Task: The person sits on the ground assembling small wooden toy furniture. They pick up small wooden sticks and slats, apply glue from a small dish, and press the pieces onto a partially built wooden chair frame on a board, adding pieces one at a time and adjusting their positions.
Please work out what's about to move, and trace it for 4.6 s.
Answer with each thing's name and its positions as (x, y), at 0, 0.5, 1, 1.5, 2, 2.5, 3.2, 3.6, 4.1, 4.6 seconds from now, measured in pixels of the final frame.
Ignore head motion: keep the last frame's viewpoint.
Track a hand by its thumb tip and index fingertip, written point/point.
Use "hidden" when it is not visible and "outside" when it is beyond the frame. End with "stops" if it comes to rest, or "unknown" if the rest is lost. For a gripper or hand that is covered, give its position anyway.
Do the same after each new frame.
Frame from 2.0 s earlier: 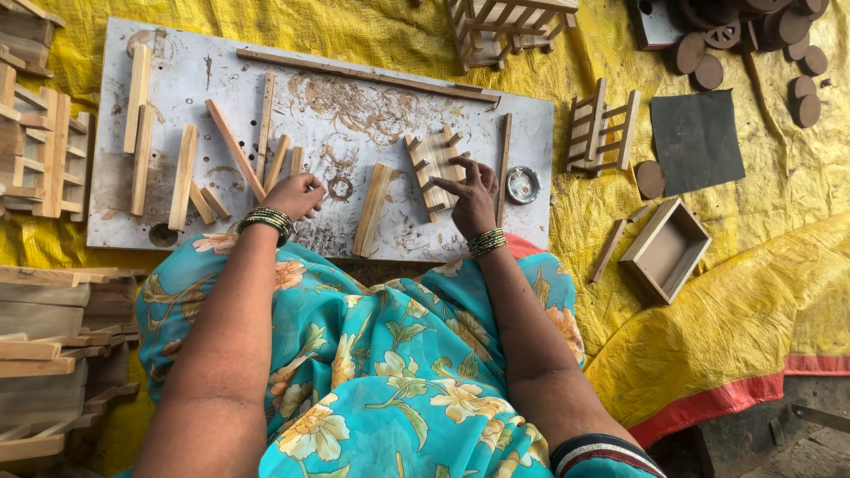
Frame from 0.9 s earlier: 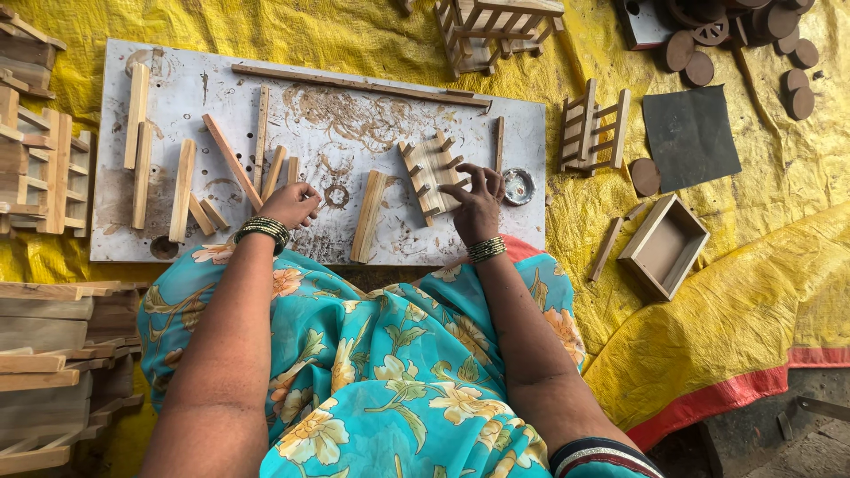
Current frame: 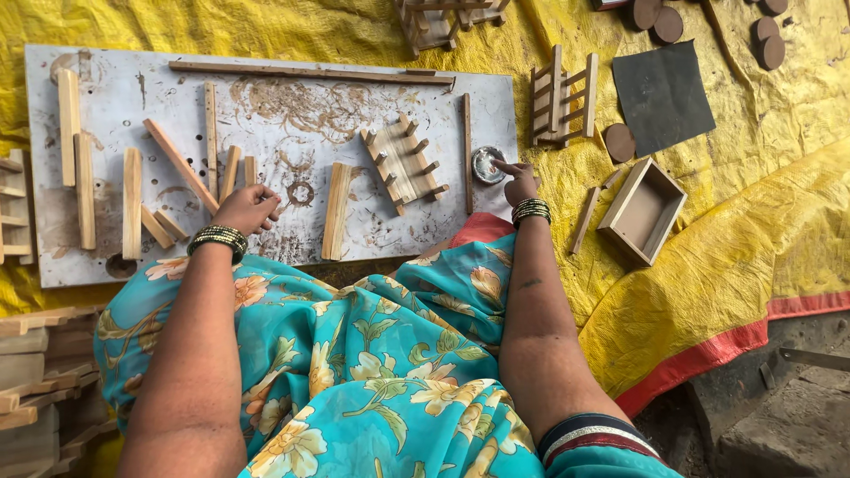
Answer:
right hand: (514, 187)/(487, 155) (504, 172)/(498, 158) (522, 169)/(508, 151) (502, 193)/(489, 158) (504, 182)/(491, 154) (521, 176)/(504, 150) (488, 184)/(478, 168) (515, 173)/(498, 146) (472, 175)/(470, 165) (508, 176)/(494, 159)

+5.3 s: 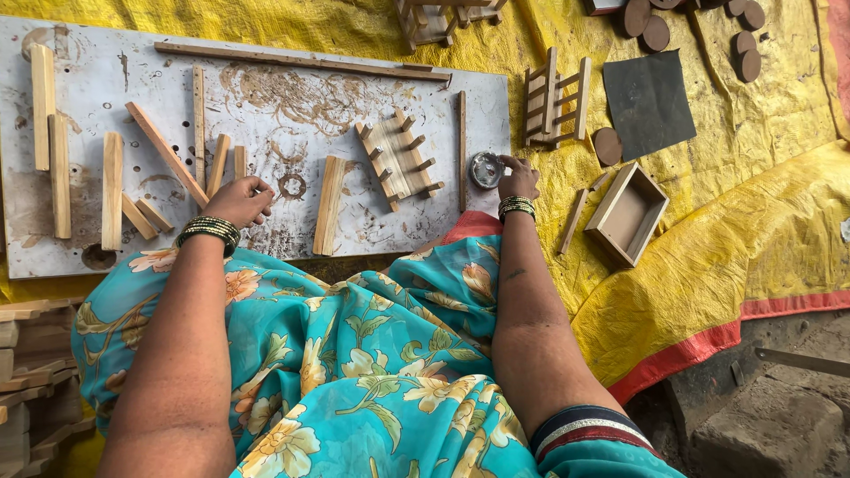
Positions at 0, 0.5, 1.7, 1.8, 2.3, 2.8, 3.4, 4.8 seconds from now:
left hand: (273, 194)/(274, 197) (274, 192)/(273, 196) (275, 196)/(273, 200) (276, 195)/(274, 200) (279, 190)/(277, 193) (293, 183)/(290, 186) (289, 186)/(287, 190) (283, 182)/(280, 186)
right hand: (508, 174)/(498, 153) (507, 176)/(497, 150) (500, 180)/(490, 161) (506, 175)/(497, 153) (472, 188)/(464, 156) (434, 187)/(403, 161) (426, 186)/(406, 156) (427, 209)/(402, 174)

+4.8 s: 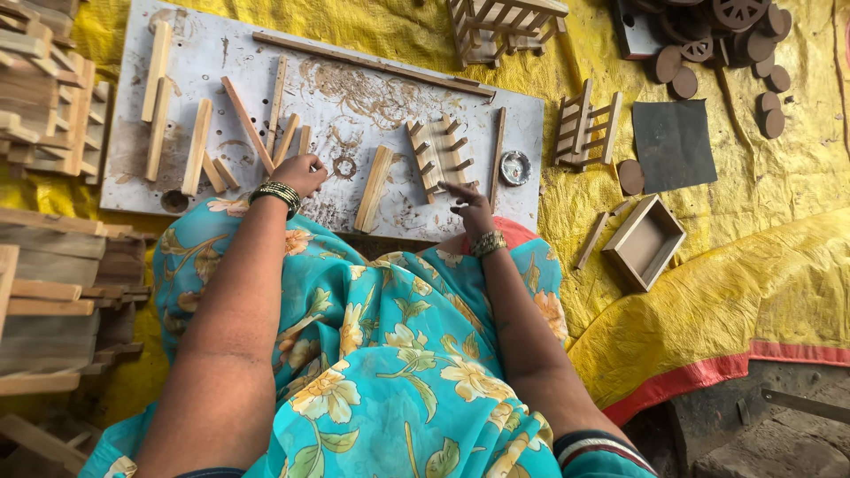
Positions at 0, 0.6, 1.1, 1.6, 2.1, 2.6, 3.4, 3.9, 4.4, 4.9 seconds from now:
left hand: (332, 170)/(328, 173) (300, 158)/(310, 157) (301, 161)/(310, 159) (302, 168)/(311, 165) (305, 168)/(314, 167) (306, 170)/(313, 168) (307, 169)/(314, 167) (305, 169)/(312, 167) (310, 171)/(315, 168) (314, 170)/(318, 168)
right hand: (456, 213)/(438, 178) (447, 193)/(430, 156) (452, 198)/(427, 148) (441, 199)/(436, 152) (447, 194)/(437, 153) (450, 197)/(426, 166) (455, 186)/(430, 164) (447, 186)/(429, 163) (445, 190)/(431, 167) (451, 185)/(431, 163)

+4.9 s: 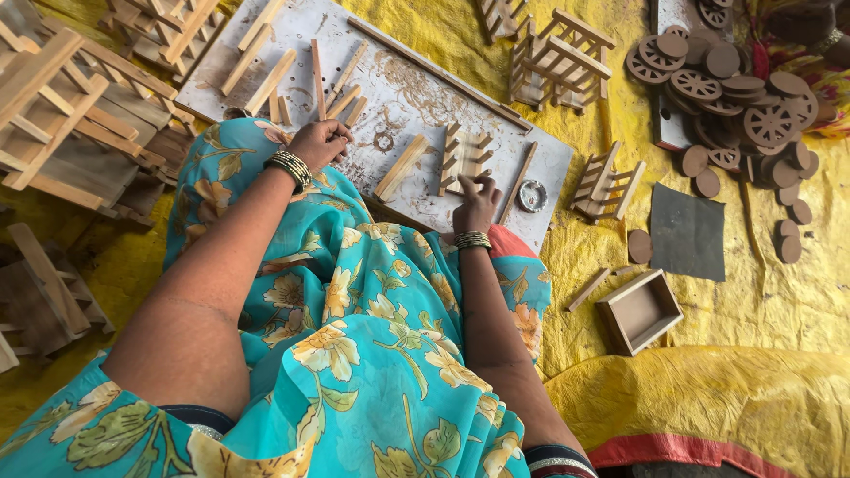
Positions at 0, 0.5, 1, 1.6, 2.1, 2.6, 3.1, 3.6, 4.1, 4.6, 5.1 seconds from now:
light wooden slat: (398, 166) (398, 166) (398, 166) (398, 166) (400, 161) (387, 147) (384, 143) (368, 139) (426, 140) (433, 137) (435, 139)
left hand: (352, 137)/(357, 138) (355, 140)/(358, 140) (354, 140)/(359, 140) (358, 164)/(355, 156) (393, 192)/(378, 163) (374, 173)/(360, 149) (367, 159)/(361, 150) (347, 154)/(344, 147) (415, 154)/(405, 142) stops
right hand: (468, 198)/(455, 172) (459, 208)/(447, 180) (462, 204)/(453, 180) (494, 193)/(511, 160) (476, 192)/(502, 164) (448, 195)/(480, 170) (463, 180)/(497, 163) (477, 172)/(500, 159) (485, 171)/(491, 150) (477, 164)/(481, 145) (475, 165)/(477, 146)

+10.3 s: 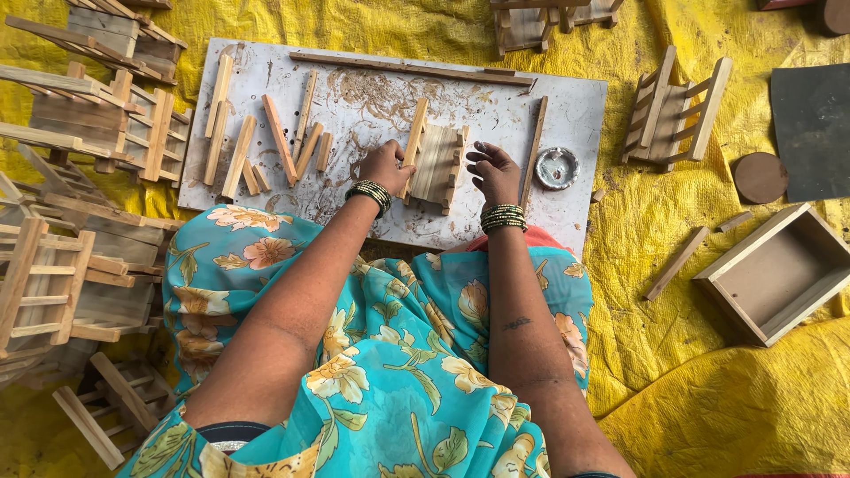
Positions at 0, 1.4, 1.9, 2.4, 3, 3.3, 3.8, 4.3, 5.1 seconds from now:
left hand: (426, 165)/(407, 153) (428, 164)/(409, 151) (429, 164)/(409, 150) (426, 167)/(407, 153) (413, 158)/(425, 121) (412, 157)/(425, 128) stops

